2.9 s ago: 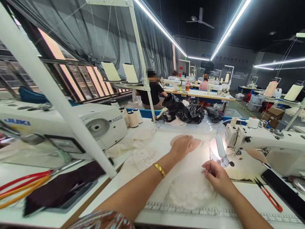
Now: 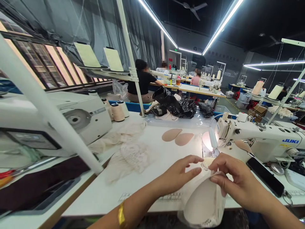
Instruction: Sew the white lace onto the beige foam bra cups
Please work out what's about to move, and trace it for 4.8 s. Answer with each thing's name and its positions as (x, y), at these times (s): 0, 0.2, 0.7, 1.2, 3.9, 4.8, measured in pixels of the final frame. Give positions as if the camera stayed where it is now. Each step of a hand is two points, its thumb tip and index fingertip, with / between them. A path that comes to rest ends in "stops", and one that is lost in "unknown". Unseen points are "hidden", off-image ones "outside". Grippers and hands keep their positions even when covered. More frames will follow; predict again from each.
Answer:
white lace piece: (203, 194) (208, 197) (204, 192) (192, 147) (196, 141) (195, 155)
beige foam bra cup: (200, 204) (197, 204) (199, 201) (190, 147) (204, 145) (201, 159)
left hand: (203, 170)/(204, 166) (210, 198)/(215, 171) (205, 195)/(204, 176) (184, 150)/(181, 156) unknown
right hand: (212, 177)/(209, 174) (208, 176)/(205, 171) (207, 173)/(204, 164) (206, 154)/(200, 157) (219, 161)/(213, 161) (207, 170)/(209, 160)

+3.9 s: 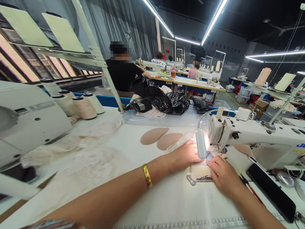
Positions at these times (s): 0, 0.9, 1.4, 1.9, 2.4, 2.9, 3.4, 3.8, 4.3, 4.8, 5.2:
white lace piece: (187, 144) (181, 165) (186, 206) (191, 198) (190, 187) (201, 199) (205, 195) (204, 194) (202, 181) (202, 175) (202, 168)
beige foam bra cup: (196, 148) (189, 170) (189, 210) (196, 201) (197, 193) (202, 178) (204, 173) (204, 172) (202, 163) (200, 156) (199, 153)
right hand: (214, 169)/(207, 168) (197, 186)/(201, 169) (205, 190)/(208, 166) (206, 193)/(213, 168) (203, 206)/(212, 168) (215, 170)/(205, 175) (215, 167)/(204, 167) (215, 167)/(205, 168) (216, 168)/(206, 171) (219, 168)/(212, 172) (222, 161)/(213, 160)

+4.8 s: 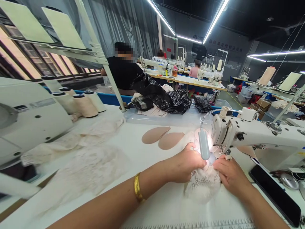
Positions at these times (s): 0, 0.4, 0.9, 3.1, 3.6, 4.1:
white lace piece: (203, 175) (204, 168) (205, 164) (203, 157) stops
beige foam bra cup: (202, 156) (201, 152) (201, 152) stops
right hand: (221, 168)/(213, 172) (224, 161)/(215, 160) (215, 177)/(209, 172) (220, 163)/(216, 161) stops

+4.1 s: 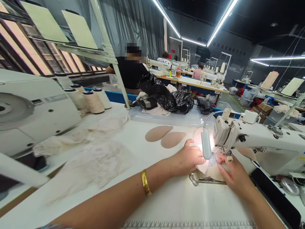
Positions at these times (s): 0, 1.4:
white lace piece: (204, 158) (200, 141)
beige foam bra cup: (202, 150) (201, 141)
left hand: (198, 163)/(201, 166) (191, 143)/(200, 142)
right hand: (221, 166)/(218, 160) (216, 167)/(211, 165)

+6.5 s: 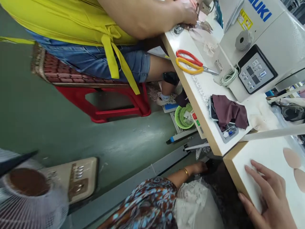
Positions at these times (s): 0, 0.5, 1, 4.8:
right hand: (243, 191)/(246, 167) (242, 185)/(245, 164) (241, 185)/(245, 164) (287, 212)/(279, 202)

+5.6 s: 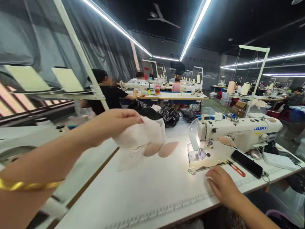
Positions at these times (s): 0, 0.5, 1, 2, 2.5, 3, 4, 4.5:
white lace piece: hidden (175, 213) (179, 200) (200, 176) (191, 189) (193, 188) (194, 193) (190, 167)
beige foam bra cup: (168, 149) (168, 149) (168, 149) (168, 149) (168, 149) (168, 150) (188, 189) (187, 165)
red thread snips: (236, 169) (215, 172) (199, 177) (230, 167) stops
right hand: (211, 178)/(208, 176) (213, 175)/(211, 176) (203, 178)/(201, 178) (205, 174)/(203, 172) (200, 178)/(201, 176) (197, 164)/(199, 164) (199, 177)/(198, 165) (201, 163)/(197, 157)

